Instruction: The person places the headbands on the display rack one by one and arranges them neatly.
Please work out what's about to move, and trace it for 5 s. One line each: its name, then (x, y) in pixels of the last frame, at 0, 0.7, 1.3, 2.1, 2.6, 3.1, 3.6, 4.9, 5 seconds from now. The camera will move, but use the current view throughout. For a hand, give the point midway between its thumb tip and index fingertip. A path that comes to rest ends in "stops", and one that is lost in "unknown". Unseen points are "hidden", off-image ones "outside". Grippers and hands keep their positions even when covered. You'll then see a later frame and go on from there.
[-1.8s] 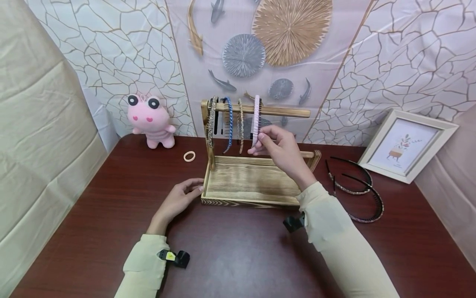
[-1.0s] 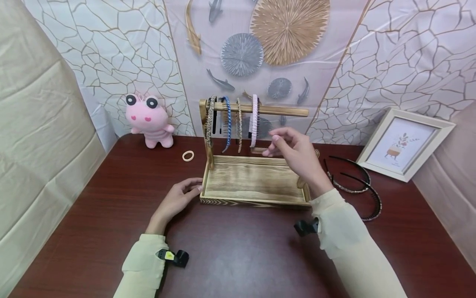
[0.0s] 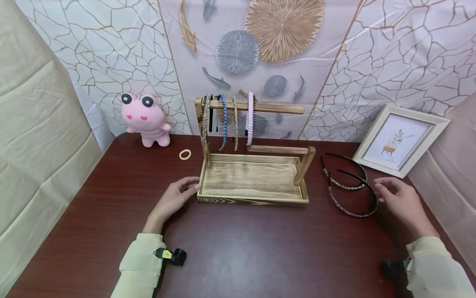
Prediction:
purple beaded headband: (353, 202) (353, 202) (351, 194) (367, 153) (369, 149) (358, 144) (333, 124) (276, 116) (273, 116)
right hand: (378, 182) (376, 196) (376, 195) (378, 178) (372, 168) (363, 157) (340, 141) (278, 132) (275, 131)

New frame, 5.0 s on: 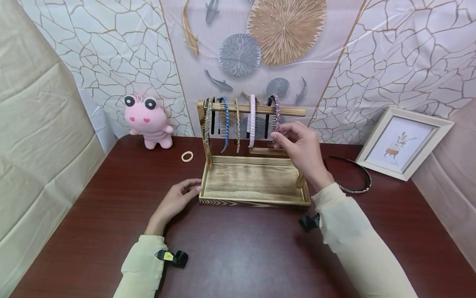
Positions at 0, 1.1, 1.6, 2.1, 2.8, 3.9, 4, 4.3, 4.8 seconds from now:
right hand: (277, 133) (272, 136) (273, 135) (284, 129) (357, 144) (369, 181) stops

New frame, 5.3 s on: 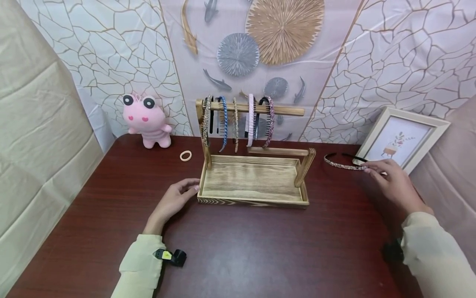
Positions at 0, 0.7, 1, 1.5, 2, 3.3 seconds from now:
black headband with gold beads: (345, 163) (357, 155) (358, 149) (347, 131) (329, 119) (284, 121)
right hand: (369, 168) (374, 154) (372, 150) (361, 142) (342, 131) (291, 129)

